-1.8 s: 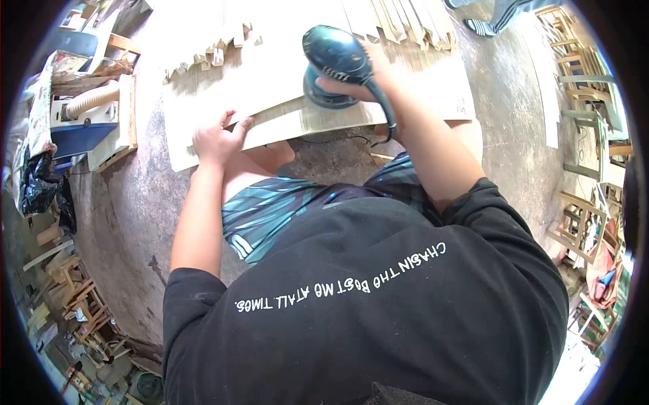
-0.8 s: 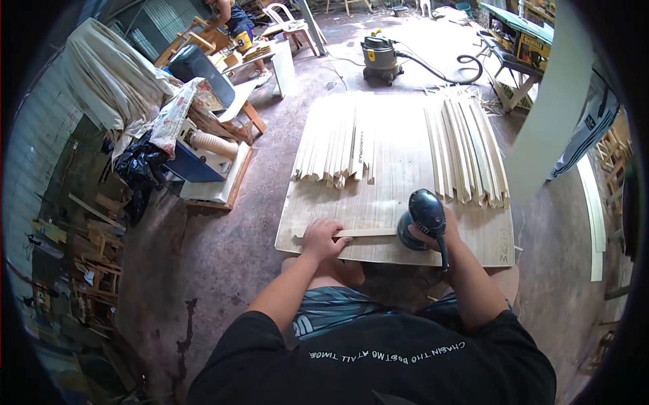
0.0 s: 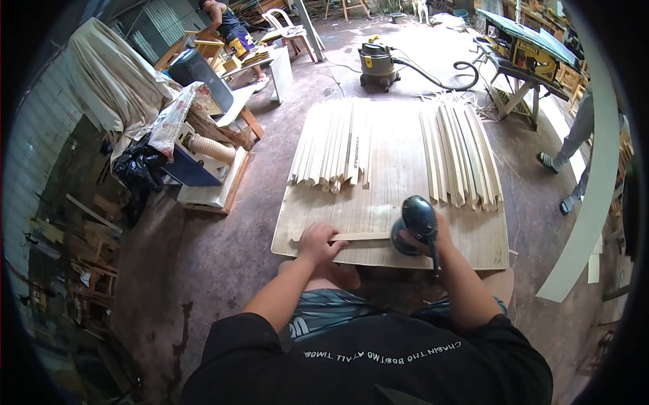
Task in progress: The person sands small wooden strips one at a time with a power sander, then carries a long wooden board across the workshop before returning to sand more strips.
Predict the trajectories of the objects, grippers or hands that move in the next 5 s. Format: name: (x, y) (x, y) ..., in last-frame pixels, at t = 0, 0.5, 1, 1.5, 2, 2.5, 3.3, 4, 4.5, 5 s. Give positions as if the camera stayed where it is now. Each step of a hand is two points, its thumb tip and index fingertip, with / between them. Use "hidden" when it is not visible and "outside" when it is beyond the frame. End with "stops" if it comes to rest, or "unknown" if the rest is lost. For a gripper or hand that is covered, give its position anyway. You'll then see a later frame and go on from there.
dark teal power sander: (416, 224) (384, 229) (421, 224) (378, 230) (417, 225) (392, 224) (372, 221) (404, 223) (408, 222) (385, 224)
small wooden strip: (363, 236) (355, 236) (364, 236) (346, 236) (368, 238) (355, 239) (345, 241) (360, 237) (363, 237) (350, 236)
right hand: (403, 236)/(412, 210) (372, 242)/(381, 217) (407, 236)/(416, 209) (372, 242)/(376, 218) (404, 237)/(414, 208) (380, 238)/(391, 215) (361, 238)/(369, 210) (392, 237)/(400, 207) (396, 235)/(404, 205) (374, 239)/(381, 209)

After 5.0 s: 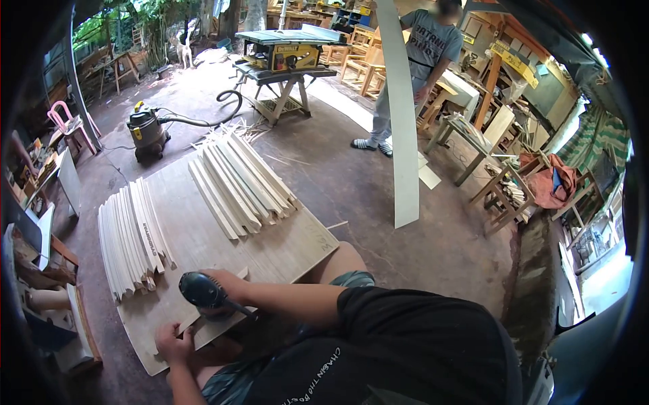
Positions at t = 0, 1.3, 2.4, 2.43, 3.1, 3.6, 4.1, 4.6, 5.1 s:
dark teal power sander: (204, 293) (218, 279) (257, 258) (256, 261) (243, 295) (238, 281) (219, 280) (221, 282) (229, 283)
small wooden strip: (191, 319) (198, 312) (206, 302) (206, 303) (206, 303) (201, 308) (195, 306) stops
left hand: (190, 330)/(178, 327) (190, 330)/(178, 327) (197, 317)/(174, 306) (200, 316)/(177, 300) (242, 298)/(213, 285) (198, 321)/(187, 316) (188, 317)/(183, 314) stops
right hand: (205, 311)/(192, 282) (217, 298)/(204, 269) (249, 271)/(247, 242) (249, 275)/(245, 246) (245, 305)/(235, 276) (230, 298)/(229, 265) (213, 298)/(208, 266) (214, 302)/(213, 269) (222, 302)/(220, 268)

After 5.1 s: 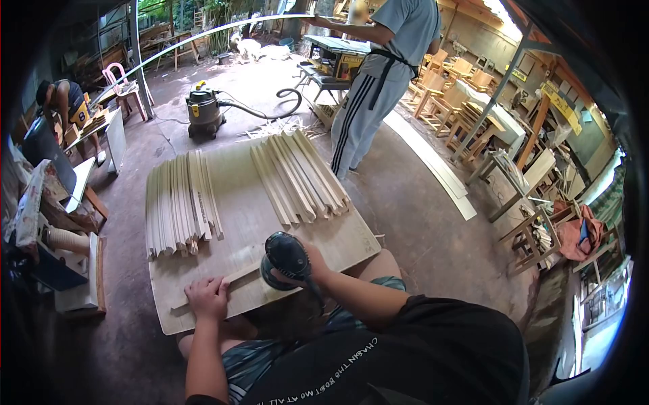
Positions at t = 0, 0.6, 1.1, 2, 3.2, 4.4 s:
dark teal power sander: (285, 258) (290, 257) (281, 254) (278, 233) (253, 219) (252, 213)
small wooden strip: (236, 276) (228, 272) (221, 265) (213, 262) (213, 262) hidden
long pale plywood board: (208, 32) (208, 32) (208, 32) (208, 32) (208, 32) (157, 62)
left hand: (225, 284)/(221, 279) (215, 283)/(212, 273) (209, 278)/(201, 266) outside/(249, 404) (34, 309)/(39, 312) (80, 103)/(87, 106)
right hand: (274, 274)/(278, 243) (279, 272)/(283, 245) (273, 261)/(276, 237) (283, 232)/(278, 220) (221, 225)/(242, 219) (144, 94)/(157, 93)

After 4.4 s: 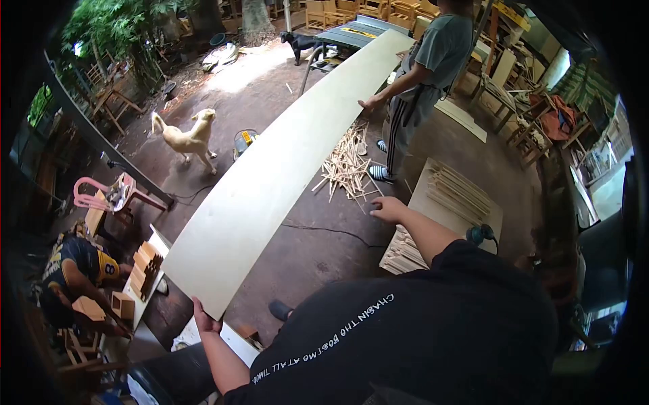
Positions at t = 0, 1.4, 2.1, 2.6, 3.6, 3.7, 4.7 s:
long pale plywood board: (289, 157) (230, 170) (246, 145) (250, 143) (249, 142) stops
left hand: (191, 295)/(206, 285) (164, 257)/(169, 251) (162, 250)/(166, 247) (165, 254)/(170, 251) (156, 242)/(166, 241) (157, 243)/(165, 241) (153, 239)/(164, 240)
right hand: (372, 215)/(373, 204) (285, 149)/(286, 154) (279, 155)/(282, 154) (284, 159)/(289, 157) (275, 151)/(276, 152) stops

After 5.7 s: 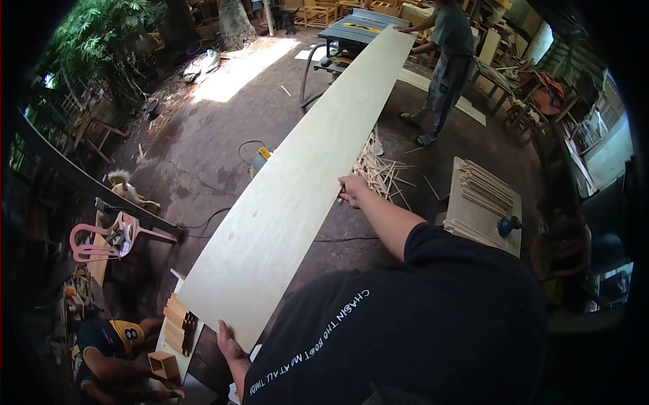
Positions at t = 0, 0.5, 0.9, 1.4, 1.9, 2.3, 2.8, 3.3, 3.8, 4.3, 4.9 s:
long pale plywood board: (306, 172) (305, 172) (303, 173) (302, 173) (295, 172) (285, 172) (284, 170) (287, 170) (295, 159) (299, 153) (291, 149)
left hand: (219, 320)/(224, 312) (219, 320)/(224, 312) (219, 319)/(224, 312) (219, 319)/(223, 312) (213, 315)/(218, 308) (210, 306)/(215, 301) (216, 309)/(218, 302) (217, 312)/(220, 306) (212, 312)/(214, 311) (198, 313)/(204, 306) (187, 315)/(198, 303)
right hand: (338, 178)/(337, 178) (338, 178)/(337, 178) (338, 179)/(338, 177) (337, 179)/(337, 177) (332, 176)/(332, 176) (323, 175)/(325, 171) (325, 176)/(325, 175) (326, 175)/(327, 175) (327, 173)/(327, 173) (330, 166)/(328, 167) (326, 152)/(323, 161)

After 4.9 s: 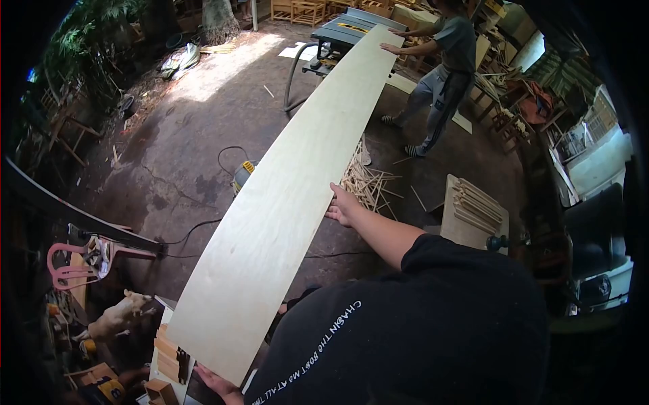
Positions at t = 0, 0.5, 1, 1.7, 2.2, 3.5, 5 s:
long pale plywood board: (292, 182) (284, 181) (278, 178) (273, 175) (265, 171) (230, 155) (205, 155)
left hand: (192, 367)/(199, 351) (176, 370)/(190, 343) (170, 364)/(185, 337) (162, 355)/(180, 328) (156, 355)/(175, 328) (125, 319)/(152, 300) (124, 301)/(133, 288)
right hand: (330, 184)/(324, 192) (326, 175)/(317, 189) (320, 171)/(311, 186) (315, 167)/(307, 185) (307, 162)/(300, 181) (275, 155)/(269, 165) (244, 160)/(249, 159)

